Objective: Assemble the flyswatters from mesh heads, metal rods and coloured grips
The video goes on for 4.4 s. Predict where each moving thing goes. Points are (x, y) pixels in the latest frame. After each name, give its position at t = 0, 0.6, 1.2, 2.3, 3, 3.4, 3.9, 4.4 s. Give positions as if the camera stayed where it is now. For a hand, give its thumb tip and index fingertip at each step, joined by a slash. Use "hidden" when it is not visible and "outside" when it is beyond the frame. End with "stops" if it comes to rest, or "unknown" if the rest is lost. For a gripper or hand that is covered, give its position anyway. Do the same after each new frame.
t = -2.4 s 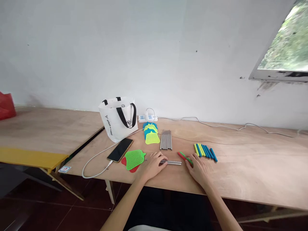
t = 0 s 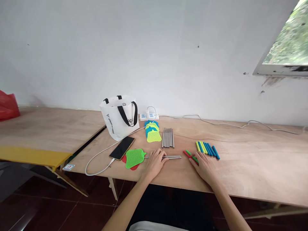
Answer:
telescopic metal rod: (170, 156) (170, 156) (166, 156) (168, 158) (167, 161) (167, 161) (168, 162) hidden
red grip: (187, 155) (187, 156) (178, 155) (179, 157) (180, 165) (180, 165) (180, 165) hidden
green grip: (192, 156) (192, 156) (192, 156) (188, 154) (187, 156) (189, 156) (181, 162) (181, 159)
left hand: (167, 158)/(166, 158) (168, 157)/(170, 158) (166, 156)/(169, 157) (168, 156)/(170, 159) (169, 156)/(170, 157) (169, 156)/(171, 157) (173, 160)/(176, 160) (170, 159)/(174, 158)
right hand: (190, 159)/(190, 157) (193, 158)/(190, 158) (190, 158)/(186, 154) (195, 157)/(190, 154) (194, 155)/(191, 153) (196, 155)/(191, 153) (188, 160)/(183, 161) (188, 162)/(184, 151)

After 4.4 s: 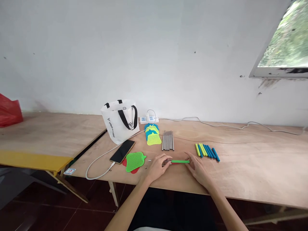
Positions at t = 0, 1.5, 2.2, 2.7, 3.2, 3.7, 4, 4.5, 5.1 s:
green mesh swatter head: (135, 161) (135, 161) (135, 161) (135, 161) (139, 160) (142, 159) (141, 160) (146, 148) (154, 153)
telescopic metal rod: (167, 161) (167, 160) (168, 161) (168, 160) (161, 161) (161, 161) (161, 161) (161, 167) (176, 154)
green grip: (180, 162) (179, 161) (178, 162) (179, 161) (177, 163) (177, 163) (178, 163) (174, 168) (201, 170)
left hand: (171, 162)/(174, 161) (172, 165)/(169, 167) (171, 162)/(169, 168) (173, 163)/(169, 168) (140, 169)/(145, 158) (144, 165)/(144, 155) (141, 158)/(146, 145) (147, 142)/(146, 143) (154, 145)/(151, 144)
right hand: (188, 164)/(184, 154) (186, 162)/(185, 159) (184, 164)/(187, 169) (184, 164)/(187, 169) (179, 167)/(179, 166) (181, 165)/(179, 162) (182, 165)/(176, 162) (172, 166)/(171, 168) (183, 160)/(178, 156)

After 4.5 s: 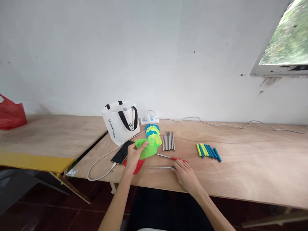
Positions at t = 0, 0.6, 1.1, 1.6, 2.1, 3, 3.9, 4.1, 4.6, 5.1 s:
green mesh swatter head: (147, 148) (155, 153) (154, 154) (159, 158) (161, 160) (150, 161) stops
red mesh swatter head: (136, 165) (136, 165) (136, 165) (136, 165) (136, 165) (132, 167) (136, 156) (134, 144) (142, 147) (141, 154)
telescopic metal rod: (164, 156) (164, 156) (164, 156) (164, 156) (164, 156) (164, 156) (167, 153) (170, 141) (171, 143) (168, 148)
telescopic metal rod: (162, 167) (176, 155) (175, 157) (176, 163) (178, 165) (171, 163) stops
red grip: (179, 160) (179, 160) (179, 160) (179, 160) (179, 160) (179, 160) (184, 155) (187, 151) (191, 151) (190, 152)
green grip: (175, 169) (201, 170) (202, 173) (207, 173) (207, 171) hidden (189, 166) stops
left hand: (148, 143)/(147, 143) (155, 145)/(152, 145) (156, 146)/(153, 144) (162, 151)/(158, 149) (166, 154)/(161, 151) (150, 154)/(147, 152) (136, 156)/(135, 148) (140, 145)/(137, 144) (147, 143)/(146, 143) (147, 148)/(144, 148)
right hand: (174, 167)/(172, 168) (184, 161)/(179, 157) (184, 163)/(177, 157) (179, 165)/(175, 162) (181, 164)/(176, 163) (179, 162)/(175, 162) (187, 156)/(186, 160) (193, 153)/(191, 156) (198, 152)/(196, 154) (198, 153)/(197, 154)

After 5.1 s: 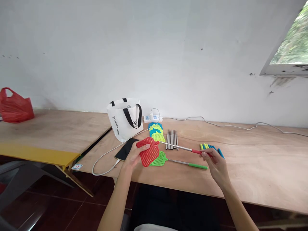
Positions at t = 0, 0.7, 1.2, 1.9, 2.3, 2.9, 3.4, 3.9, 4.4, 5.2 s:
green mesh swatter head: (159, 159) (159, 159) (159, 159) (159, 159) (159, 159) (159, 159) (159, 159) (150, 163) stops
red mesh swatter head: (148, 151) (148, 156) (149, 148) (162, 154) (165, 156) (157, 151) (155, 152) (151, 152) stops
telescopic metal rod: (178, 146) (180, 153) (180, 154) (185, 162) (185, 162) (180, 156) (176, 155) (172, 155) stops
telescopic metal rod: (179, 162) (179, 162) (179, 162) (179, 162) (179, 162) (179, 162) (179, 162) (171, 160) stops
red grip: (198, 152) (202, 154) (201, 157) (223, 173) (223, 172) (197, 160) (191, 158) (187, 157) stops
green grip: (198, 166) (198, 166) (198, 166) (198, 166) (198, 166) (198, 166) (198, 166) (189, 162) stops
left hand: (151, 146)/(148, 146) (153, 153)/(149, 149) (156, 146)/(152, 146) (169, 150)/(165, 148) (171, 153)/(166, 151) (161, 147)/(156, 145) (155, 151)/(151, 142) (148, 151)/(148, 145) (148, 148)/(149, 147) (144, 148)/(149, 147)
right hand: (203, 153)/(201, 154) (207, 154)/(204, 155) (203, 158)/(199, 158) (188, 164)/(186, 165) (193, 164)/(187, 167) (192, 160)/(192, 161) unknown

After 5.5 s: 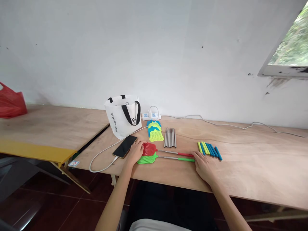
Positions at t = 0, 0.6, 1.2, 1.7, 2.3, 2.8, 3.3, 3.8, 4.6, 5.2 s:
red mesh swatter head: (149, 150) (150, 150) (150, 150) (150, 150) (151, 144) (145, 141) (154, 141) (114, 130) (141, 136) (147, 139)
telescopic metal rod: (169, 152) (171, 153) (171, 153) (171, 153) (174, 149) (171, 150) (173, 157) (163, 146) (170, 152) (171, 154)
red grip: (186, 155) (186, 155) (186, 156) (186, 156) (192, 153) (190, 156) (185, 165) (196, 157) (192, 164) (183, 163)
left hand: (142, 146)/(147, 144) (145, 146)/(149, 146) (145, 146)/(149, 146) (146, 146)/(148, 146) (146, 138)/(144, 133) (165, 143)/(171, 144) (172, 150)/(178, 156) (137, 132)/(140, 141) (167, 145)/(174, 150) (170, 146)/(175, 154)
right hand: (197, 160)/(189, 154) (190, 159)/(187, 155) (190, 159)/(187, 155) (189, 159)/(187, 156) (194, 155)/(193, 155) (190, 158)/(188, 158) (179, 161)/(173, 162) (190, 158)/(189, 162) (184, 161)/(181, 165) (179, 160)/(176, 162)

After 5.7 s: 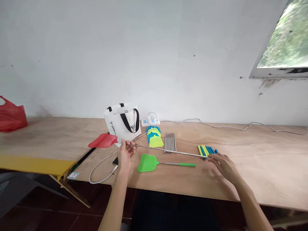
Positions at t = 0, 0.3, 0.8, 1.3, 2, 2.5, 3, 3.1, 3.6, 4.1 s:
red mesh swatter head: (103, 141) (108, 141) (150, 152) (149, 151) (141, 147) (101, 140) (149, 155) (150, 153) (143, 151) (145, 157)
telescopic metal rod: (165, 150) (166, 150) (172, 160) (171, 162) (168, 158) (163, 155) (174, 163) (174, 162) (167, 154) (166, 159)
red grip: (212, 158) (217, 161) (186, 167) (183, 169) hidden hidden hidden hidden (184, 157) (181, 161)
left hand: (126, 138)/(129, 145) (130, 139)/(137, 143) (174, 155)/(181, 159) (173, 157)/(179, 163) (163, 150)/(168, 158) (121, 139)/(126, 147) (170, 155)/(178, 159) (175, 158)/(183, 161) (165, 149)/(171, 155) (177, 164)/(179, 173)
right hand: (211, 156)/(207, 159) (211, 156)/(207, 159) (183, 162)/(178, 163) (177, 166)/(177, 169) (182, 165)/(181, 167) (201, 165)/(202, 168) (186, 167)/(185, 169) (181, 166)/(179, 168) (185, 160)/(183, 159) (183, 164)/(180, 160)

